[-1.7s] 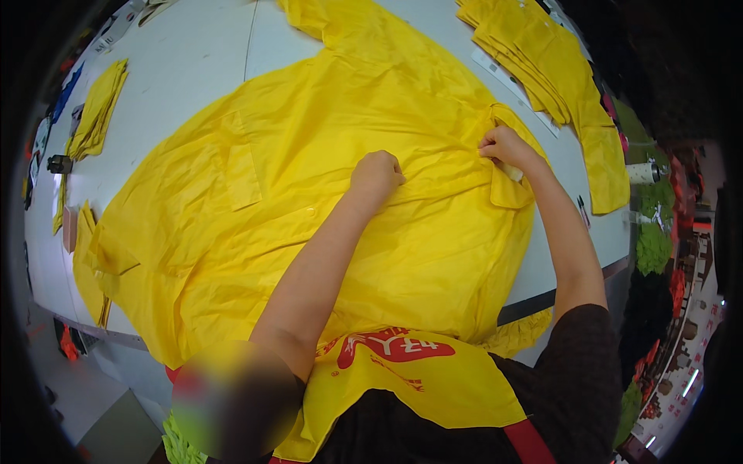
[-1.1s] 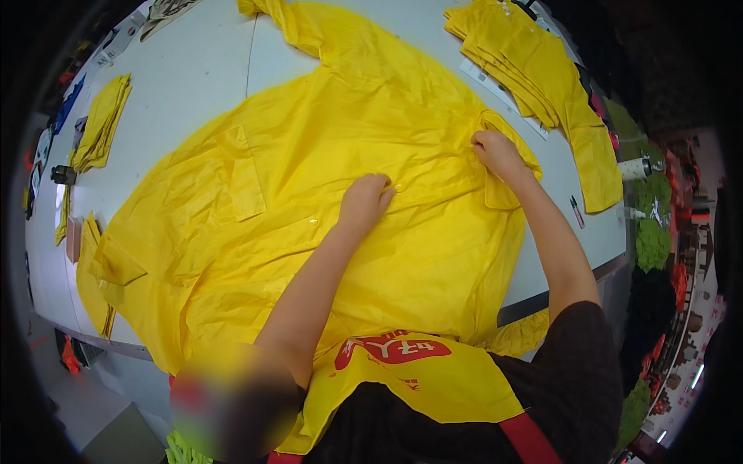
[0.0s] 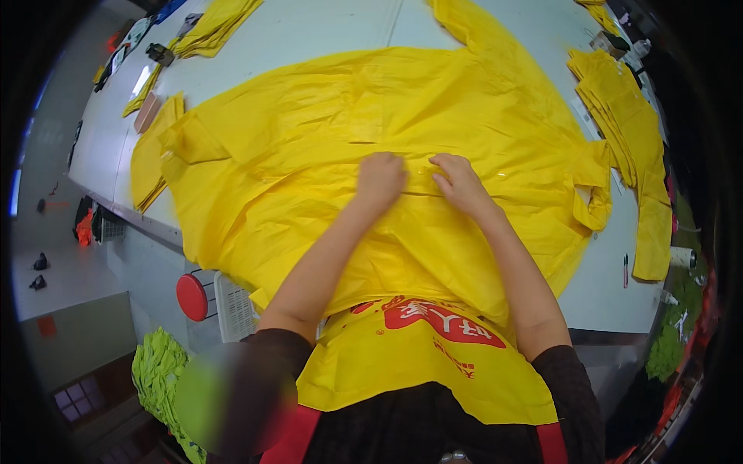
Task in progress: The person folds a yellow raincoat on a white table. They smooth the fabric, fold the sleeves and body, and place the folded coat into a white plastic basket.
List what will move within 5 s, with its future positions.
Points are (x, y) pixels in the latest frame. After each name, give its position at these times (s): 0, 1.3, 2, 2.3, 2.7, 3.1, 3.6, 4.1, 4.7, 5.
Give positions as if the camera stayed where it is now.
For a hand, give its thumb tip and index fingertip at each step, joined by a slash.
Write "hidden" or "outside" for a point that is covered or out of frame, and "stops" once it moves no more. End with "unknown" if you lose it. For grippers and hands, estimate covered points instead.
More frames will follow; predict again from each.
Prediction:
yellow raincoat: (401, 168) (376, 178) (420, 181) (432, 172) (422, 177) (423, 174) (418, 178) (418, 168) (421, 177) (421, 178)
left hand: (403, 173)/(399, 168) (337, 177)/(329, 177) (292, 146)/(290, 151) (284, 120)/(284, 139) (292, 133)/(283, 138) (248, 172)/(249, 178) (330, 223)/(324, 214) (300, 184)/(292, 187) (353, 182)/(350, 180) (354, 179)/(349, 180)
right hand: (436, 173)/(433, 160) (430, 175)/(433, 172) (518, 199)/(527, 176) (519, 197)/(529, 175) (519, 198)/(528, 176) (519, 196)/(528, 174) (373, 194)/(362, 184) (362, 181)/(362, 181) (361, 180)/(364, 178) (364, 174)/(368, 173)

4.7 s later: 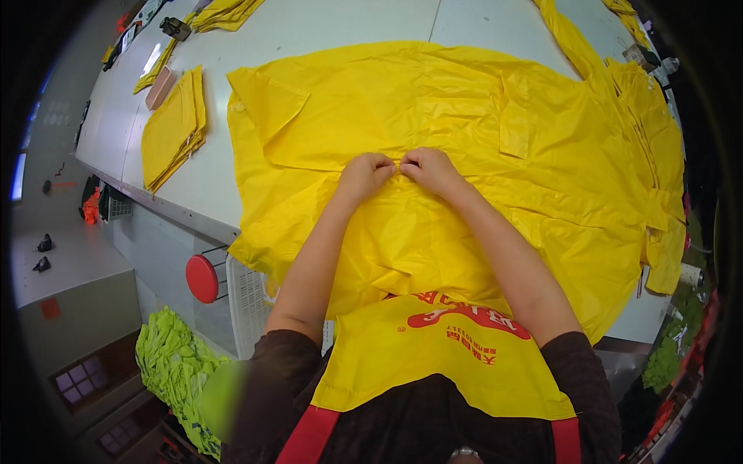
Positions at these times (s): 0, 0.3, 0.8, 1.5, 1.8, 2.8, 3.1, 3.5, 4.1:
yellow raincoat: (464, 172) (463, 173) (495, 178) (471, 179) (444, 182) (312, 295) (570, 201) (516, 127) (488, 85)
left hand: (394, 171)/(389, 168) (394, 167)/(388, 167) (379, 161)/(374, 160) (534, 306)/(540, 266) (434, 284)/(445, 265) (46, 236)/(54, 224) unknown
right hand: (403, 169)/(404, 167) (405, 163)/(409, 163) (444, 182)/(447, 167) (550, 263)/(564, 240) (518, 281)/(538, 252) (482, 400)/(449, 383) (589, 332)/(577, 312) (614, 294)/(626, 292) (535, 197)/(538, 189)

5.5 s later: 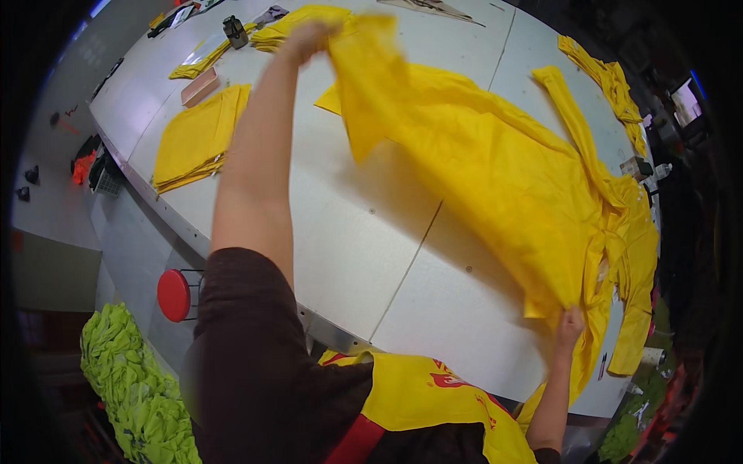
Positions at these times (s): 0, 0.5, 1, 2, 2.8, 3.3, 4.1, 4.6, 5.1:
yellow raincoat: (499, 174) (484, 177) (468, 208) (479, 262) (457, 236) (439, 214) (414, 198) (423, 225) (411, 179)
left hand: (336, 30)/(336, 32) (274, 67)/(271, 72) (202, 163)/(209, 155) (221, 244)/(205, 241) (349, 285)/(338, 260) (307, 89)/(300, 90) (304, 3)/(305, 21) (315, 84)/(297, 64) outside
right hand: (565, 313)/(568, 304) (552, 315)/(558, 302) (510, 353)/(509, 342) (553, 366)/(562, 359) (560, 280)/(574, 269) (552, 174)/(553, 163) (560, 158)/(560, 157) (560, 160)/(560, 159) (574, 152)/(574, 154)

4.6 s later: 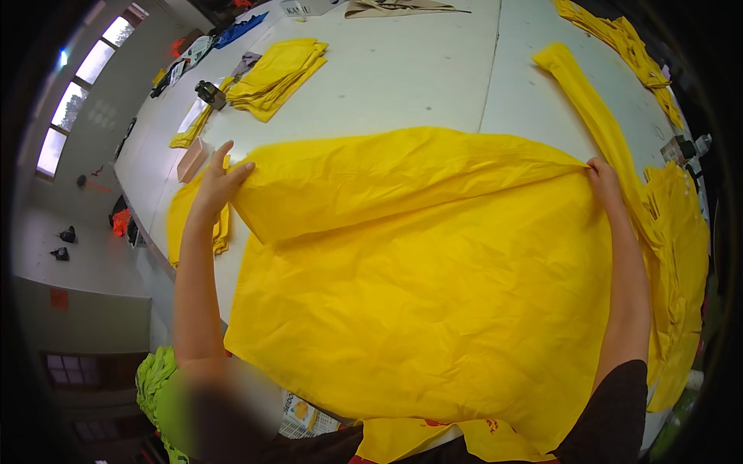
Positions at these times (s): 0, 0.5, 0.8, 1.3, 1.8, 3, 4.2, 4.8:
yellow raincoat: (435, 273) (406, 232) (411, 235) (479, 272) (479, 272) (479, 272) (506, 303) (482, 293)
left hand: (251, 171)/(235, 147) (106, 64)/(112, 56) (215, 35)/(210, 42) (392, 139)/(382, 104) (352, 208)/(334, 182) (309, 344)/(294, 323) outside/(548, 456) (318, 349)/(304, 333)
right hand: (588, 166)/(588, 165) (604, 154)/(603, 155) (591, 144)/(591, 143) (560, 158)/(564, 145) (620, 237)/(632, 221) (583, 401)/(606, 392) (524, 463)/outside (545, 449)/(555, 437)

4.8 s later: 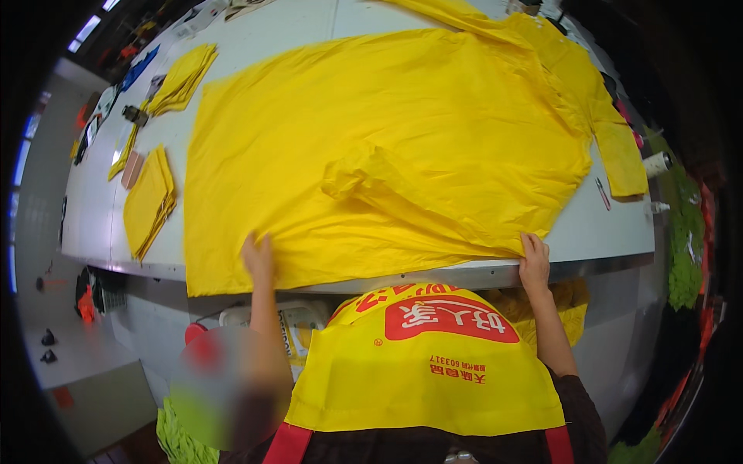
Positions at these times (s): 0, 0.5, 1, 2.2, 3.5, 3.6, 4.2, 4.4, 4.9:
yellow raincoat: (389, 157) (411, 154) (401, 155) (375, 164) (365, 165) (366, 169) (353, 168) (350, 169) (353, 159)
left hand: (267, 236)/(253, 231) (307, 248)/(308, 237) (321, 218)/(309, 234) (285, 233)/(276, 214) (240, 304)/(236, 296) (235, 308)/(231, 300) (220, 199)/(206, 188) (219, 223)/(200, 219) (188, 249)/(199, 253)
right hand: (527, 257)/(524, 235) (522, 261)/(515, 241) (580, 163)/(576, 153) (479, 236)/(484, 201) (556, 246)/(539, 235) (558, 249)/(541, 237) (522, 149)/(524, 147) (527, 158)/(536, 146) (567, 185)/(573, 193)

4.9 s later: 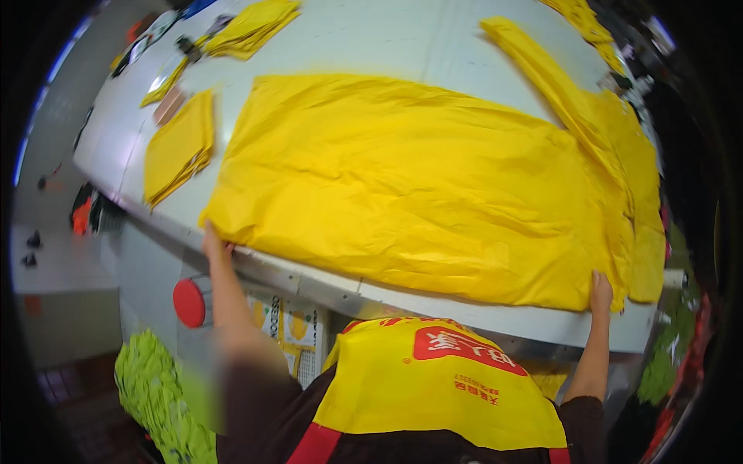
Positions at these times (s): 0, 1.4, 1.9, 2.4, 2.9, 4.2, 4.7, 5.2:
yellow raincoat: (424, 191) (472, 214) (475, 209) (485, 197) (441, 198) (479, 205) (459, 208) (439, 207)
left hand: (206, 218)/(217, 224) (443, 275)/(451, 248) (444, 277)/(449, 251) (442, 279)/(449, 254) (446, 284)/(456, 258) (318, 92)/(320, 97) (336, 176)/(331, 167) (315, 151)/(319, 162)
right hand: (595, 274)/(597, 281) (623, 283)/(621, 290) (620, 244)/(624, 251) (566, 119)/(565, 106) (546, 77)/(543, 79) (622, 208)/(617, 208) (594, 209)/(594, 218) (567, 193)/(577, 182)

